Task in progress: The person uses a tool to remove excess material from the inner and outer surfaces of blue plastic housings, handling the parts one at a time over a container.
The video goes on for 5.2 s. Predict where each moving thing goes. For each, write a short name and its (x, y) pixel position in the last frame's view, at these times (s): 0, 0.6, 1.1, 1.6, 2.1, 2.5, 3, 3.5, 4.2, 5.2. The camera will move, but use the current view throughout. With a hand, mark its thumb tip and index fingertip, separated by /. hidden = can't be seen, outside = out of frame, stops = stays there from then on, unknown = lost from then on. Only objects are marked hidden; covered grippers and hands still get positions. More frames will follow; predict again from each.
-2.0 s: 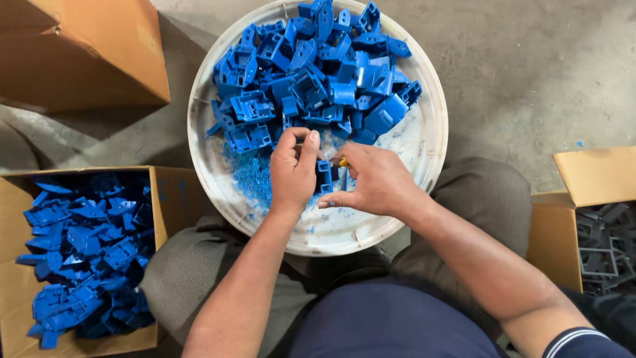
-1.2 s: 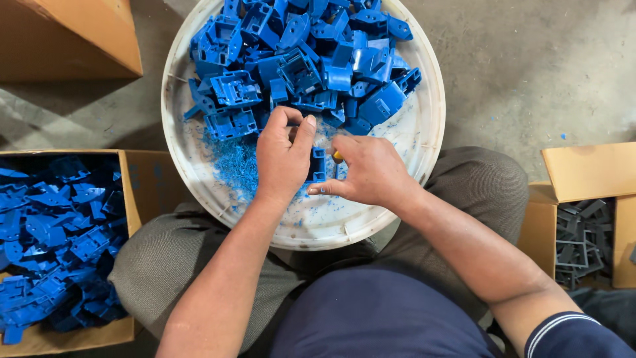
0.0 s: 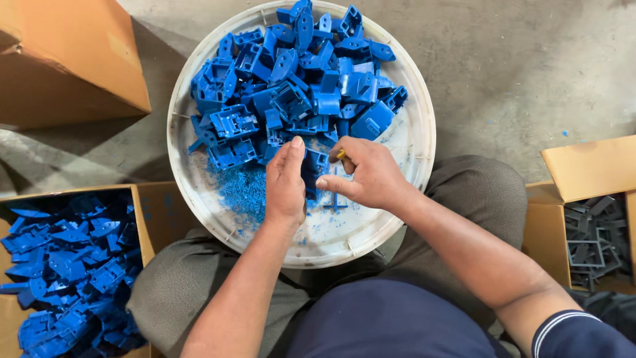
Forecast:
blue plastic housing: (314, 169) (315, 172) (317, 174) (318, 171) (318, 166) (318, 165) (316, 164) (311, 158) (311, 154) (313, 173)
yellow utility knife: (343, 155) (337, 167) (338, 166) (341, 172) (338, 164) (338, 165) (338, 161) (339, 165) (340, 160) (334, 164)
left hand: (297, 141)/(306, 153) (301, 143)/(314, 158) (306, 144)/(310, 169) (304, 143)/(305, 164) (302, 141)/(302, 165) (304, 142)/(303, 166) (305, 143)/(303, 165) (303, 165)/(303, 159) (307, 151)/(304, 151) (312, 144)/(314, 157)
right hand: (320, 188)/(336, 160) (313, 187)/(338, 170) (314, 193)/(337, 167) (321, 182)/(346, 184) (317, 183)/(338, 163) (314, 183)/(342, 168) (316, 181)/(334, 165) (313, 182)/(343, 174) (315, 176)/(333, 162) (313, 209)/(334, 166)

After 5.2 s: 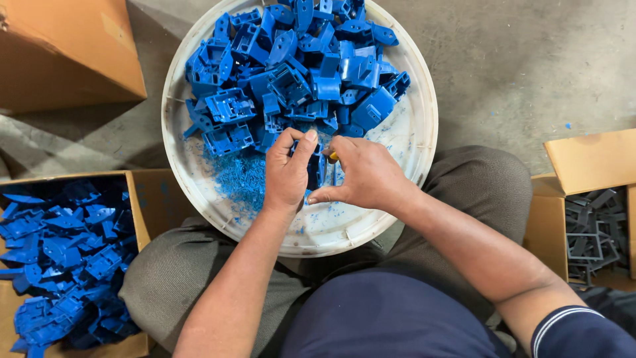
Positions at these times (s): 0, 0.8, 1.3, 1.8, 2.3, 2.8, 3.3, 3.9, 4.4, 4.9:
blue plastic housing: (313, 165) (312, 160) (311, 160) (312, 160) (309, 159) (304, 153) (310, 153) (308, 149) (310, 154) (310, 158)
yellow utility knife: (335, 156) (334, 165) (334, 163) (334, 161) (333, 167) (339, 173) (341, 160) stops
left hand: (313, 136)/(313, 149) (310, 132)/(310, 148) (309, 131)/(308, 149) (310, 130)/(309, 149) (304, 128)/(304, 145) (283, 128)/(288, 140) (284, 134)/(291, 142) (294, 133)/(289, 132) (300, 132)/(296, 139) (300, 134)/(297, 145)
right hand: (312, 202)/(334, 159) (308, 195)/(334, 166) (307, 193)/(335, 166) (306, 195)/(333, 164) (305, 189)/(335, 168) (309, 185)/(341, 180) (315, 176)/(338, 166) (318, 179)/(337, 172) (313, 184)/(336, 159) (314, 185)/(336, 162)

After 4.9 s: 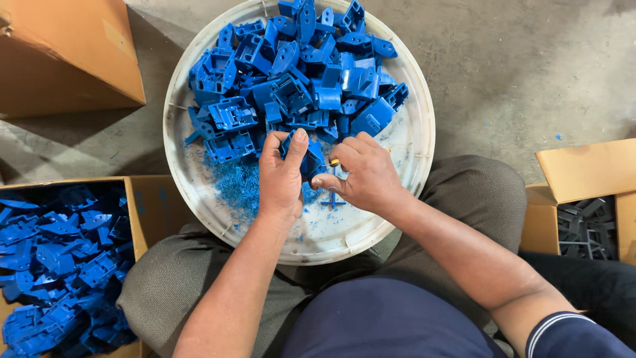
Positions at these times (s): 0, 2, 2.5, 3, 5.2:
yellow utility knife: (337, 162) hidden hidden hidden (298, 155)

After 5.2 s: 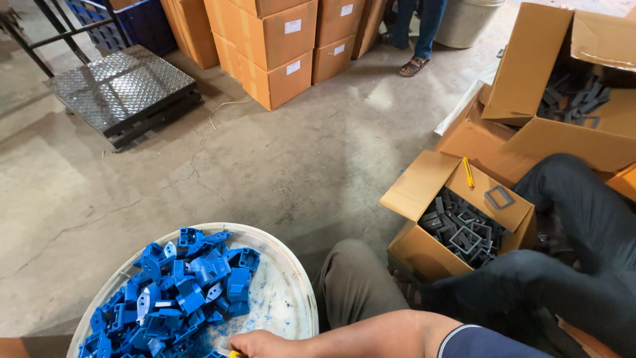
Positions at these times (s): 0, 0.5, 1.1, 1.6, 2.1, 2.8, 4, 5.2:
yellow utility knife: (237, 354) outside outside (225, 355) (224, 352) (216, 357) outside outside
right hand: outside outside outside (237, 357)/(222, 351) (236, 357)/(222, 352) (234, 357)/(217, 352) outside outside

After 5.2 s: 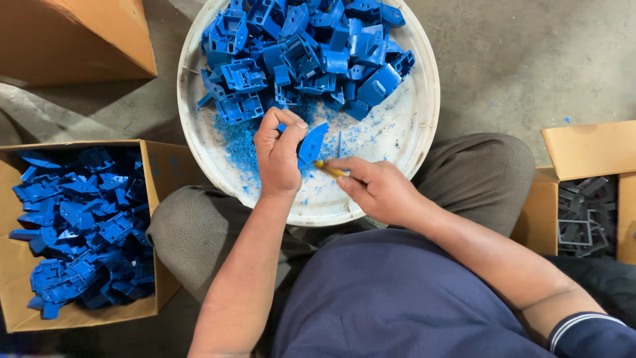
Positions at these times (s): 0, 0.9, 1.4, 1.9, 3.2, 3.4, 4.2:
blue plastic housing: (309, 144) (300, 132) (325, 149) (310, 161) stops
yellow utility knife: (332, 170) (344, 157) (355, 136) (335, 173) (334, 167) (334, 167) (343, 163)
left hand: (300, 125)/(296, 132) (283, 120)/(285, 123) (341, 175)/(332, 139) (333, 196)/(324, 154) (344, 179)/(325, 151) (345, 178)/(325, 153) (347, 177)/(320, 146)
right hand: (340, 181)/(328, 164) (349, 169)/(345, 149) (353, 152)/(344, 139) (344, 180)/(341, 167) (345, 176)/(338, 159) (346, 176)/(340, 160) (350, 170)/(343, 158)

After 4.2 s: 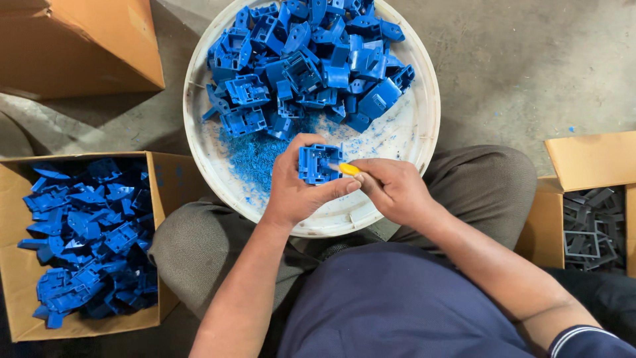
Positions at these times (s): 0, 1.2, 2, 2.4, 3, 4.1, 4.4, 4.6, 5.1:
left hand: (355, 184)/(328, 153) (355, 183)/(332, 156) (355, 187)/(334, 157) (354, 182)/(332, 155) (349, 190)/(333, 158) stops

